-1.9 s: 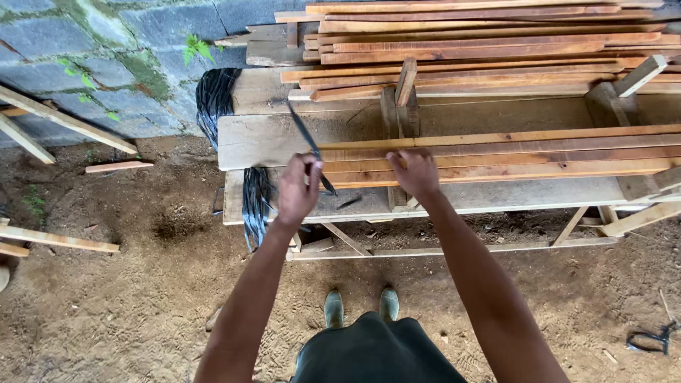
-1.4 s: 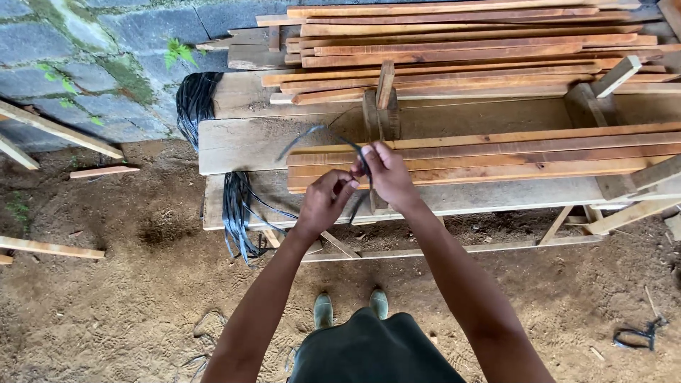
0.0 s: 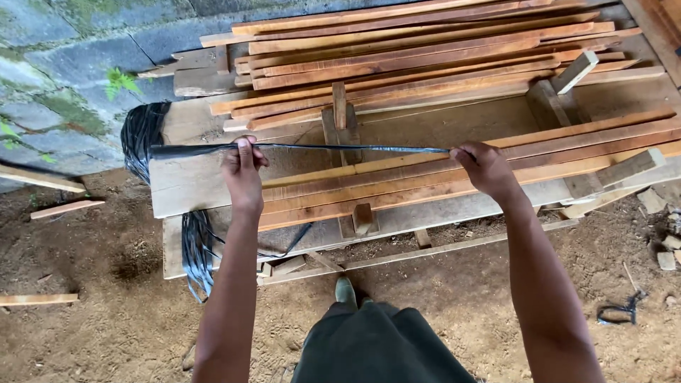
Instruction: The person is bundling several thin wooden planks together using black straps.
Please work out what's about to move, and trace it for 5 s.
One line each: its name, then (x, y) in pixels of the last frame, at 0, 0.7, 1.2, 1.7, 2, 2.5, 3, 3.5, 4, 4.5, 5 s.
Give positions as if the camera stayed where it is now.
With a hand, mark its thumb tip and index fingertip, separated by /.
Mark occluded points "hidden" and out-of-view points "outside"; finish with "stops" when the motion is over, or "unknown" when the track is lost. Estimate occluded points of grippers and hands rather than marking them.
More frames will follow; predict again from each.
black plastic strap: (346, 148) (360, 130) (429, 114) (453, 124) (428, 130) (409, 132) (410, 127) (404, 137) (473, 140) (428, 171) (430, 180)
left hand: (241, 142)/(255, 142) (370, 130)/(376, 131) (371, 116)/(379, 116) (403, 142)/(399, 139) (422, 177)/(417, 165) (420, 218)/(423, 203) (417, 206)/(411, 200) (412, 209)/(406, 207) (404, 226)/(405, 221) (419, 223)/(422, 215) (413, 244)/(418, 239)
right hand: (453, 154)/(457, 159) (387, 141)/(383, 138) (450, 116)/(448, 112) (462, 119)/(459, 116) (452, 124)/(449, 122) (433, 133)/(426, 137) (429, 140)/(419, 144) (435, 150)/(426, 157) (419, 152)/(434, 155) (439, 192)/(431, 177) (439, 206)/(432, 192)

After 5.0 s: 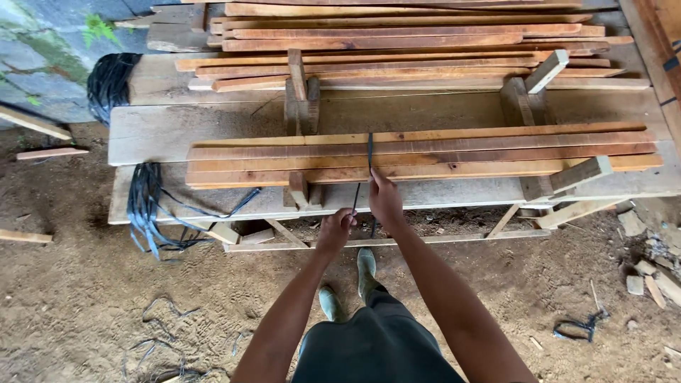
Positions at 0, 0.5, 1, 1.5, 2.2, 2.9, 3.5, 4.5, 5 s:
black plastic strap: (370, 155) (343, 160) (339, 179) (322, 171) (330, 154) (331, 148) (329, 151) (331, 155) (328, 158)
left hand: (348, 218)/(354, 214) (330, 241)/(333, 236) (334, 223)/(337, 218) (315, 229)/(319, 226) (330, 140)/(334, 143) (322, 120)/(329, 128) (326, 125)/(330, 121) (336, 126)/(340, 143) (331, 127)/(334, 139)
right hand: (371, 181)/(369, 167) (344, 182)/(339, 172) (343, 215)/(338, 200) (324, 184)/(323, 182) (330, 98)/(329, 123) (332, 96)/(336, 105) (338, 112)/(337, 107) (338, 108)/(339, 118) (335, 125)/(334, 120)

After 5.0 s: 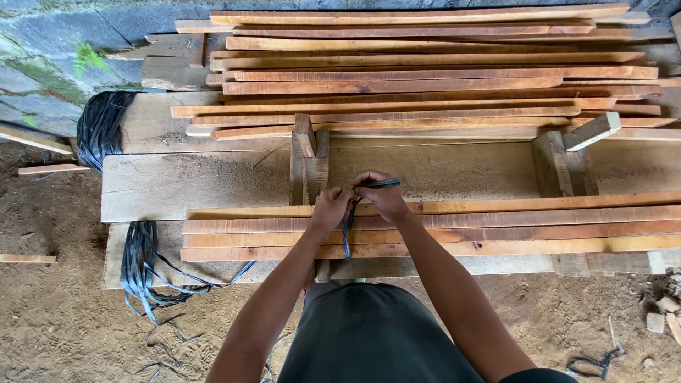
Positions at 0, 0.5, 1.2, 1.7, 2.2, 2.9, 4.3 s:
left hand: (349, 189)/(353, 203) (349, 183)/(348, 181) (346, 179)/(348, 188) (345, 186)/(350, 196) (343, 185)/(344, 196) (344, 213)/(337, 216) (338, 175)/(345, 192)
right hand: (354, 189)/(353, 184) (349, 186)/(353, 180) (361, 173)/(362, 185) (363, 169)/(359, 175) (355, 180)/(357, 183) (363, 174)/(360, 177) (350, 166)/(360, 171)

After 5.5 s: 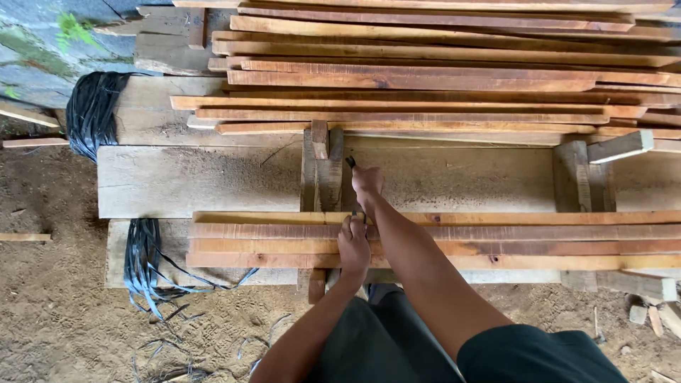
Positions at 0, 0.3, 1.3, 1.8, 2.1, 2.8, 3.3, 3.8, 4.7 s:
black plastic strap: (365, 218) (367, 247) (365, 237) (366, 241) (365, 245) (363, 248) (365, 243) (364, 244) (364, 251)
left hand: (353, 219)/(363, 234) (356, 215)/(360, 232) (350, 216)/(350, 234) (350, 226)/(349, 240) (352, 223)/(352, 241) (348, 215)/(351, 233) (356, 216)/(356, 229) (343, 217)/(345, 228) (354, 219)/(352, 232)

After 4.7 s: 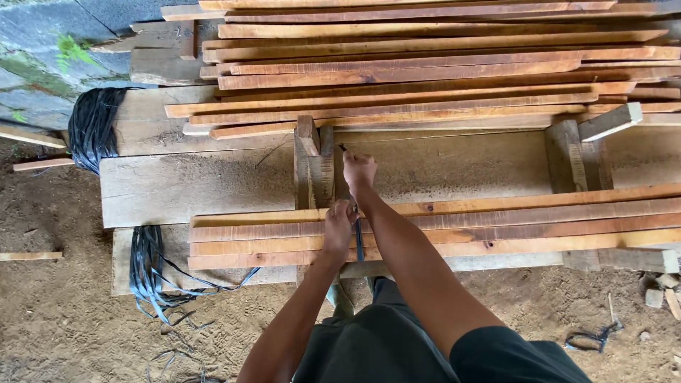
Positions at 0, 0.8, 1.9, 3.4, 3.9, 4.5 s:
left hand: (345, 201)/(344, 213) (355, 208)/(354, 216) (332, 177)/(338, 188) (354, 192)/(348, 183) (350, 195)/(347, 191) (350, 194)/(347, 193)
right hand: (349, 156)/(349, 172) (361, 148)/(360, 161) (351, 214)/(348, 211) (348, 173)/(348, 189) (336, 165)/(341, 159) (352, 198)/(348, 193)

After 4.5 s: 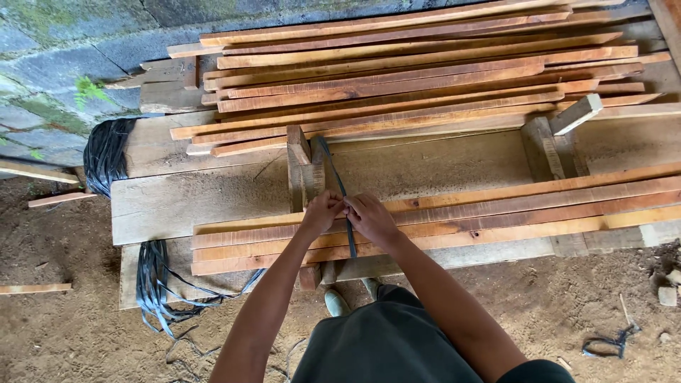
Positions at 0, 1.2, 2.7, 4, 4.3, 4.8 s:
left hand: (347, 203)/(344, 203) (345, 211)/(335, 202) (338, 207)/(333, 203) (336, 220)/(334, 219) (340, 201)/(341, 201) (342, 204)/(338, 221)
right hand: (348, 205)/(344, 200) (349, 209)/(342, 204) (342, 202)/(349, 203) (344, 201)/(344, 197) (342, 192)/(351, 200) (335, 187)/(345, 191)

